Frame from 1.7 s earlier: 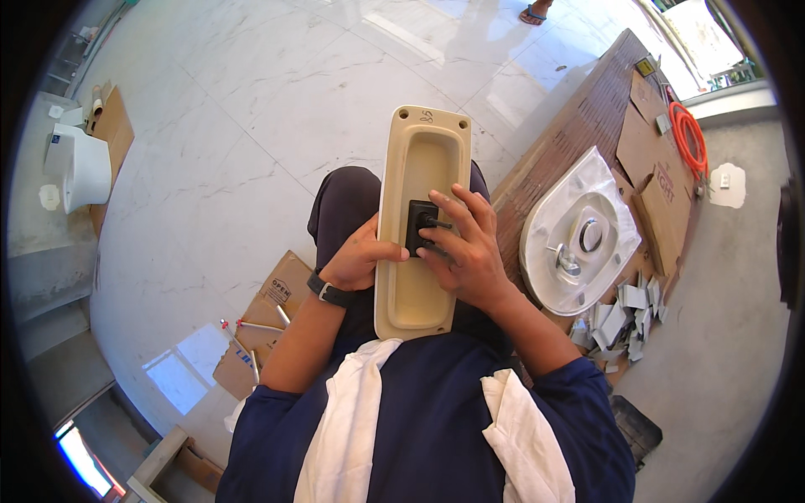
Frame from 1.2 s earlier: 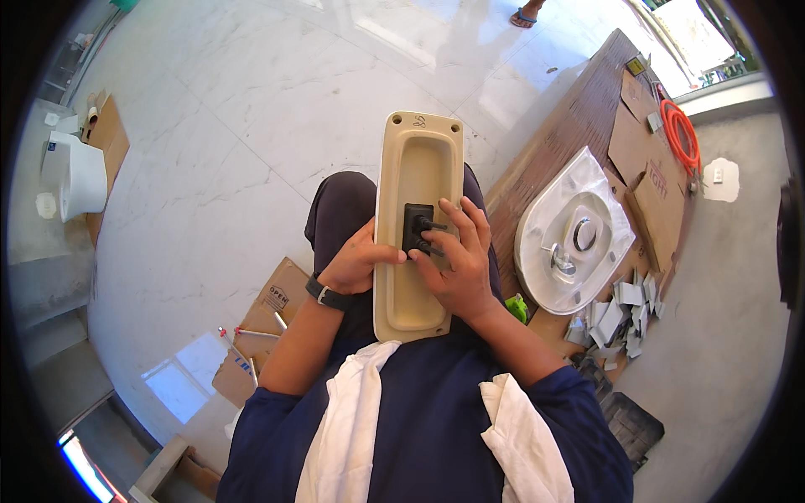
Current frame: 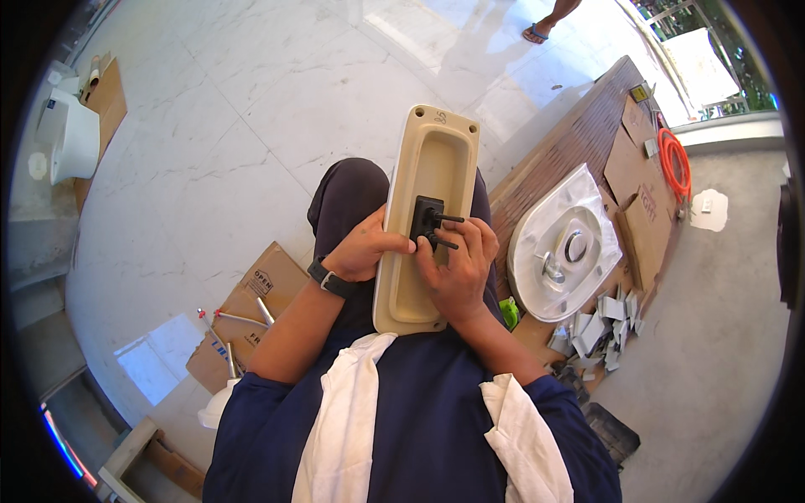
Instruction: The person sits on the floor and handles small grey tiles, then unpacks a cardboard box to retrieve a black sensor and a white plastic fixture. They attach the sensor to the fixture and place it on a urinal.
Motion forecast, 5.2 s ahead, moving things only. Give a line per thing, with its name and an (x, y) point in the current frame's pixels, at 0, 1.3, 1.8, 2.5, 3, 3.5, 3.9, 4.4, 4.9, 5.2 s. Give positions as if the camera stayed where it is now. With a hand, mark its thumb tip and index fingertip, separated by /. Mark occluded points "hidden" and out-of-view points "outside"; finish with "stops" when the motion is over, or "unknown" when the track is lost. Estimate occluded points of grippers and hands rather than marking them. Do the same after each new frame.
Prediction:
white ceramic toilet tank lid with flush button: (426, 220) (424, 221) (474, 186) (400, 211) (406, 207) (404, 208) (404, 207) (402, 205) (409, 192) (410, 198)
left hand: (410, 247)/(428, 205) (412, 252)/(429, 203) (432, 229)/(504, 177) (381, 254)/(366, 162) (385, 249)/(375, 170) (381, 228)/(383, 191) (386, 229)/(387, 194) (386, 256)/(387, 198) (377, 246)/(384, 193) (374, 244)/(368, 190)
right hand: (424, 246)/(438, 232) (452, 246)/(461, 218) (638, 172)/(557, 164) (506, 198)/(477, 186) (475, 207)/(490, 173) (435, 226)/(437, 194) (435, 228)/(437, 191) (421, 256)/(421, 210) (414, 250)/(407, 203) (467, 234)/(500, 195)

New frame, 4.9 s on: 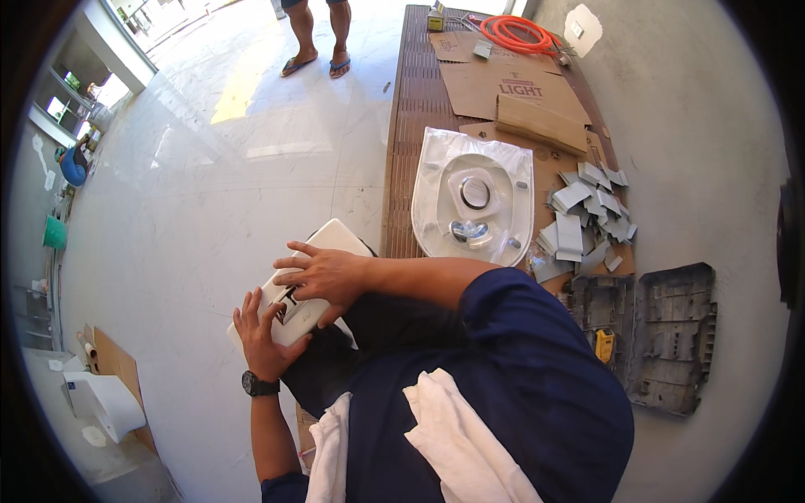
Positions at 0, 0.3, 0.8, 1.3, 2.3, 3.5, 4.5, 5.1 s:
white ceramic toilet tank lid with flush button: (299, 287) (295, 292) (294, 289) (307, 291) (572, 177) (518, 196) stops
square metal floor drain with round center: (474, 192) (474, 192) (474, 192) (474, 192) (474, 192) (474, 193) (282, 320) (292, 354)
left hand: (306, 335)/(276, 304) (307, 336)/(269, 309) (287, 359)/(239, 304) (284, 359)/(245, 305) (443, 283)/(440, 246) (323, 304)/(313, 293) (274, 317)/(261, 300) (263, 323)/(268, 327)
right hand: (325, 321)/(291, 299) (325, 288)/(316, 249) (447, 243)/(450, 225) (351, 229)/(363, 224) (601, 204)/(606, 179) (483, 203)/(479, 193) (286, 313)/(279, 307) (401, 332)/(404, 323)

